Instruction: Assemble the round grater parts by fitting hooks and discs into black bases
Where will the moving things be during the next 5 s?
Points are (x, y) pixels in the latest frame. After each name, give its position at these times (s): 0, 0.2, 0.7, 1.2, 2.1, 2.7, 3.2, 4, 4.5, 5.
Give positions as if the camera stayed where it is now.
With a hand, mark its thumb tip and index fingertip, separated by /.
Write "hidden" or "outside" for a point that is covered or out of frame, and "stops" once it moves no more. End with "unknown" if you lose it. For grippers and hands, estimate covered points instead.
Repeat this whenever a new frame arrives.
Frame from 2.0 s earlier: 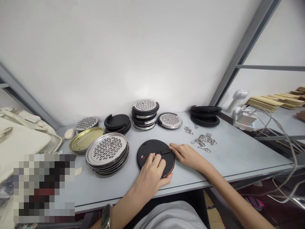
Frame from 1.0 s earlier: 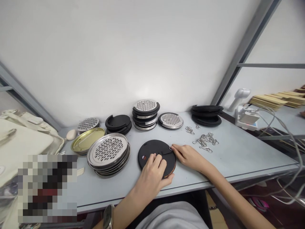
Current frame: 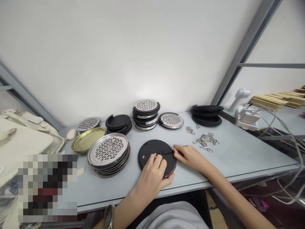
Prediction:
right hand: (175, 151)/(180, 156) (174, 150)/(178, 156) (173, 149)/(176, 155) (174, 151)/(178, 156) (174, 149)/(174, 152) (173, 148)/(178, 156) (173, 148)/(175, 155) (172, 149)/(177, 156) (174, 150)/(177, 157) (175, 152)/(182, 158)

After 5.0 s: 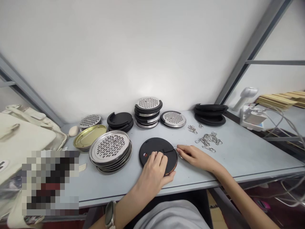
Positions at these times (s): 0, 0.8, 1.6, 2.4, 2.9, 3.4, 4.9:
round black plastic base: (158, 157) (158, 159) (157, 164) stops
left hand: (171, 172)/(168, 162) (170, 171)/(168, 169) (173, 179)/(174, 160) (175, 179)/(174, 158) stops
right hand: (177, 150)/(184, 157) (175, 149)/(183, 156) (174, 151)/(183, 159) (174, 151)/(181, 160) (174, 152)/(178, 159) (174, 152)/(179, 159) (176, 155)/(183, 162)

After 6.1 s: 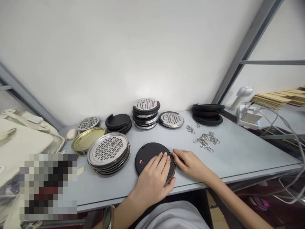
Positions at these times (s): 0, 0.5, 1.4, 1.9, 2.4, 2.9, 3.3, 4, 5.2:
right hand: (173, 154)/(177, 162) (173, 153)/(177, 159) (172, 153)/(173, 158) (173, 153)/(172, 157) (173, 153)/(173, 158) (174, 154)/(175, 160) (174, 155)/(178, 162) (172, 152)/(179, 161) (172, 153)/(169, 150)

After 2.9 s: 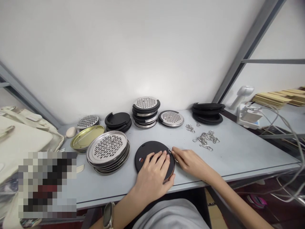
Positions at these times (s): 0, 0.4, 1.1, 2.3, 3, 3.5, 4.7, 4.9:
right hand: (173, 153)/(175, 159) (174, 154)/(178, 161) (172, 151)/(178, 160) (172, 152)/(169, 149) (176, 158)/(168, 149) (176, 159)/(167, 149) (176, 158)/(169, 151) (176, 158)/(170, 151)

